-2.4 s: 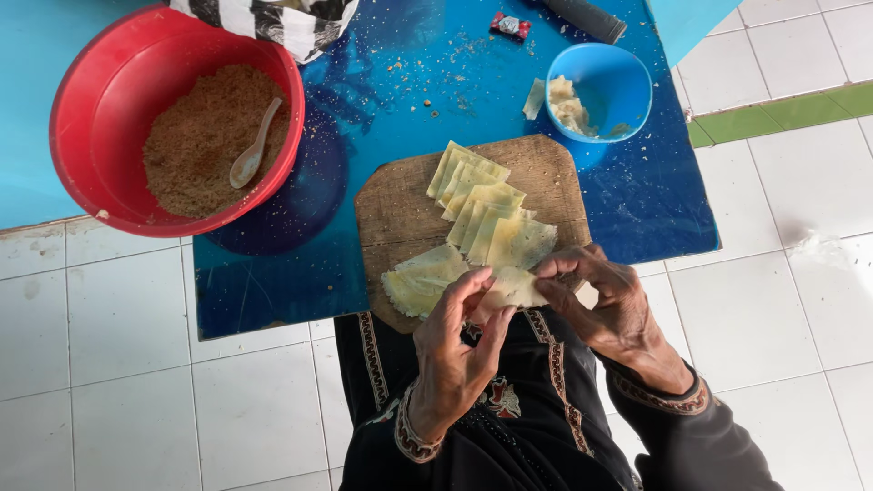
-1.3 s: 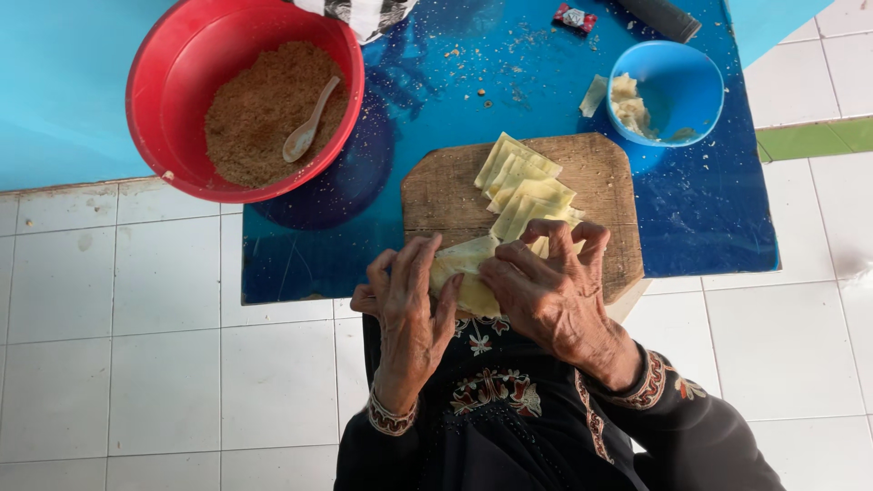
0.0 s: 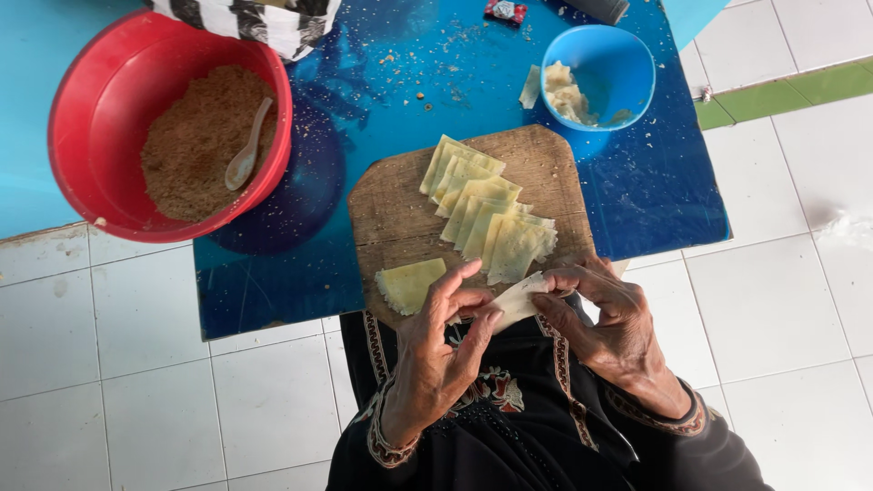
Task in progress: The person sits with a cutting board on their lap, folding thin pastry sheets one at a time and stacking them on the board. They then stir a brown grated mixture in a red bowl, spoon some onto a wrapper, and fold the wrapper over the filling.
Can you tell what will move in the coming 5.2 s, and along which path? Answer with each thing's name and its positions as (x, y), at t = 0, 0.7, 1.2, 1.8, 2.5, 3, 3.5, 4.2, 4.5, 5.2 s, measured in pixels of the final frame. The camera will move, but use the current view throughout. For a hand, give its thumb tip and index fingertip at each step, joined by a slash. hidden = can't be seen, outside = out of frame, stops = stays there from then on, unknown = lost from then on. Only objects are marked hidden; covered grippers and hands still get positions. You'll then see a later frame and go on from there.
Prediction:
thin yellow pastry sheet: (517, 300) (551, 254) (531, 248) (524, 259) stops
thin yellow pastry sheet: (411, 286) (411, 286) (411, 286) (411, 286) (419, 300) (419, 302) (413, 307) (435, 319) (431, 322) (442, 341)
left hand: (497, 314)/(475, 260) (512, 261)/(520, 233) (498, 288)/(499, 252) (500, 294)/(502, 268) (427, 313)/(406, 296) (436, 321)/(430, 309) (443, 326)/(433, 317) (442, 333)/(440, 326) (443, 334)/(439, 329) (407, 327)/(419, 320)
right hand: (539, 305)/(542, 286) (563, 255)/(569, 250) (532, 289)/(527, 267) (537, 279)/(542, 259) (438, 339)/(435, 312) (436, 333)/(442, 304) (447, 338)/(449, 307) (449, 348)/(456, 317) (444, 354)/(452, 321) (613, 289)/(598, 271)

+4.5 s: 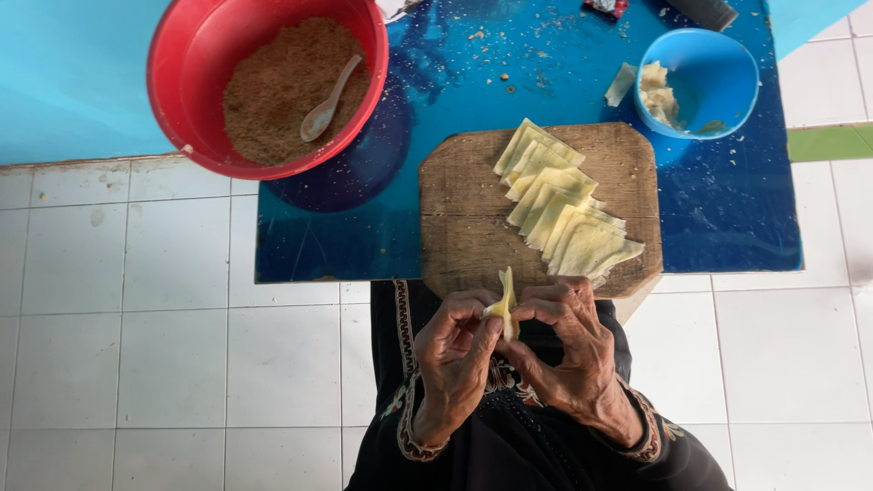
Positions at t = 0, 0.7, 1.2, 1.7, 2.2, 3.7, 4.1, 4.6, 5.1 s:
thin yellow pastry sheet: hidden (635, 299) (589, 324) (545, 350) (543, 362) (595, 260) (603, 307) (605, 264) (607, 265)
thin yellow pastry sheet: (505, 304) (498, 329) (538, 353) (532, 372) (514, 376) (557, 314) hidden hidden hidden
left hand: (498, 322)/(494, 316) (459, 309)/(471, 305) (510, 326)/(524, 331) (532, 361)/(537, 348) (537, 371)/(538, 362) (587, 313)/(572, 270) (590, 314)/(582, 292) (590, 285)/(580, 265) (590, 292)/(576, 267)
right hand: (500, 341)/(516, 309) (676, 305)/(661, 285) (616, 335)/(591, 316) (561, 350)/(571, 313) (554, 365)/(562, 343) (608, 269)/(614, 247) (616, 321)/(621, 306) (610, 258)/(628, 237) (612, 257)/(630, 231)

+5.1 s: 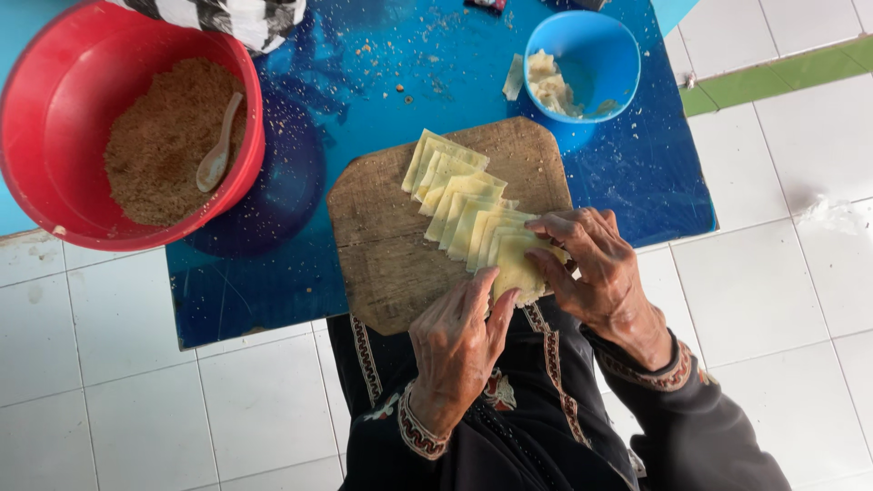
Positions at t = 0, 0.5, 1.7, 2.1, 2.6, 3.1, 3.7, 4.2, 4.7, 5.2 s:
thin yellow pastry sheet: hidden hidden hidden hidden (566, 310) (537, 271) (521, 278) (528, 274) stops
thin yellow pastry sheet: hidden (455, 331) (474, 316) (477, 318) (444, 338) (459, 338) (462, 342) (487, 346) (520, 371) (574, 327)
left hand: (514, 294)/(495, 272) (468, 327)/(443, 272) (460, 336)/(452, 313) (477, 344)/(461, 315) (419, 339)/(417, 320) (435, 344)/(433, 326) (438, 349)/(437, 331) (461, 349)/(460, 329) (505, 359)/(504, 346) (526, 339)/(519, 300)
right hand: (530, 254)/(537, 227) (479, 353)/(487, 308) (467, 352)/(480, 324) (491, 339)/(493, 327) (609, 307)/(594, 289) (537, 303)/(539, 293) (531, 292)/(533, 273) (558, 282)/(555, 262) (532, 381)/(534, 357) (579, 351)/(582, 335)

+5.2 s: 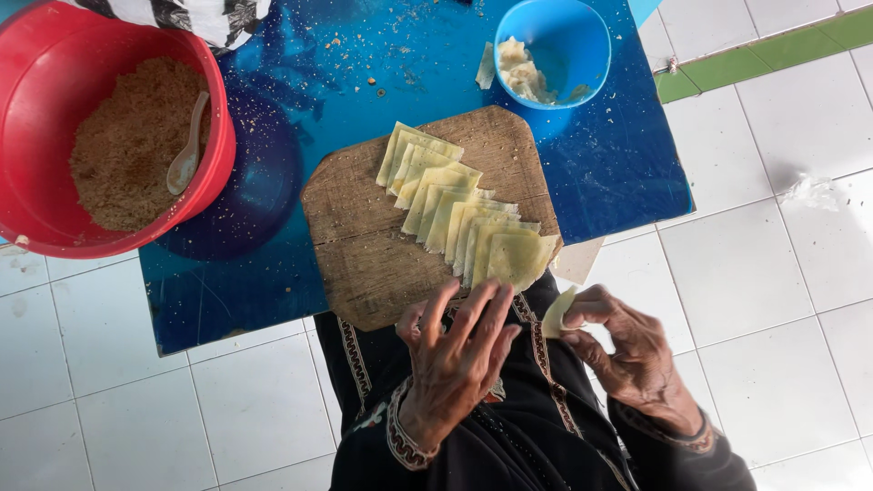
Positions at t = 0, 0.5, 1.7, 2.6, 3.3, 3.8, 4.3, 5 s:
thin yellow pastry sheet: (558, 314) (539, 308) (539, 325) (473, 369) (478, 364) (482, 362) (480, 360) (489, 364)
left hand: (512, 328)/(502, 290) (510, 335)/(497, 296) (550, 351)/(531, 309) (487, 406)/(475, 409) (492, 404)/(484, 404) (490, 398)/(484, 402) (491, 395)/(483, 397) (490, 396)/(479, 397)
right hand: (564, 338)/(567, 321) (567, 326)/(565, 307) (541, 348)/(547, 325) (508, 382)/(502, 357) (493, 369)/(505, 353) (500, 359)/(508, 352) (500, 362)/(506, 352) (503, 369)/(511, 359)

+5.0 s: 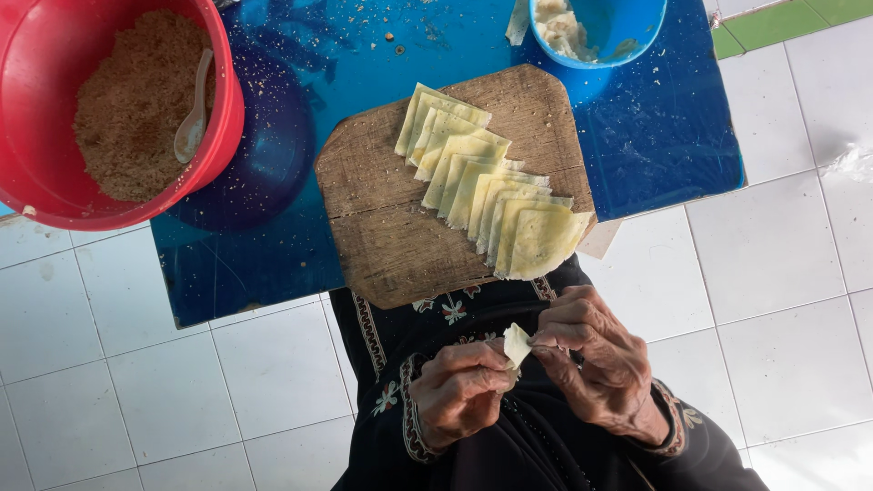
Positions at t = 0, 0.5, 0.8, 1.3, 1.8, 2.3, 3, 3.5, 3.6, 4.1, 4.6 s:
thin yellow pastry sheet: (516, 345) (508, 346) (516, 343) (500, 325) (521, 333) (568, 294) (384, 267) stops
left hand: (513, 376)/(503, 377) (524, 374)/(490, 332) (509, 353)/(486, 332) (503, 342)/(479, 327) (520, 351)/(499, 339) (563, 295)/(552, 286) (371, 268)/(377, 252) (403, 285)/(365, 248) (412, 276)/(376, 236) (502, 293)/(502, 221) (533, 299)/(527, 229)
right hand: (530, 350)/(539, 341) (529, 350)/(537, 342) (547, 331)/(532, 332) (528, 338)/(537, 315) (528, 346)/(529, 325) (573, 293)/(584, 275) (421, 281)/(412, 259) (540, 235)/(531, 220) (598, 137)/(585, 105) (585, 97)/(582, 67) (553, 111)/(563, 52)

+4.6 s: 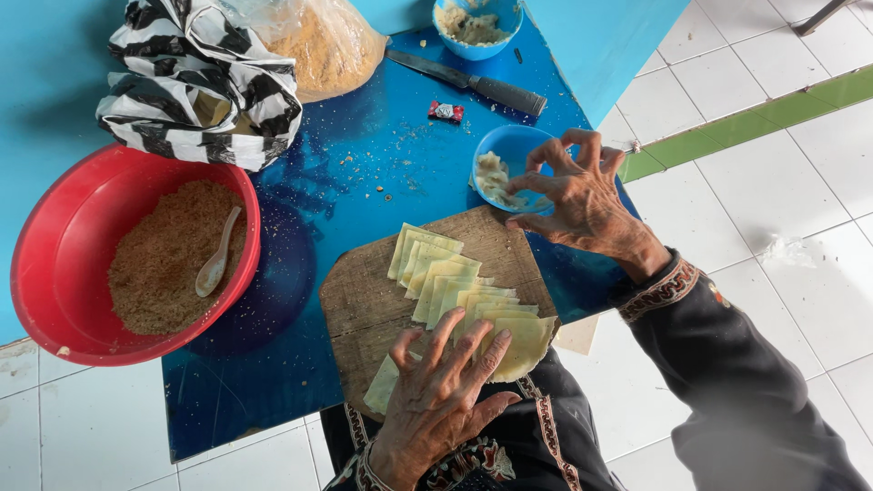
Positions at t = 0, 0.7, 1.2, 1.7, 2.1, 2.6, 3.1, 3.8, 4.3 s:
left hand: (518, 402)/(504, 337) (512, 379)/(493, 331) (511, 359)/(489, 322) (508, 363)/(491, 346) (506, 364)/(493, 354) stops
right hand: (513, 238)/(513, 197) (504, 231)/(505, 199) (514, 228)/(534, 186) (507, 343)/(514, 327) (487, 324)/(470, 267) (462, 292)/(445, 229) (447, 275)/(435, 214) (485, 297)/(465, 242) (491, 315)/(469, 254)

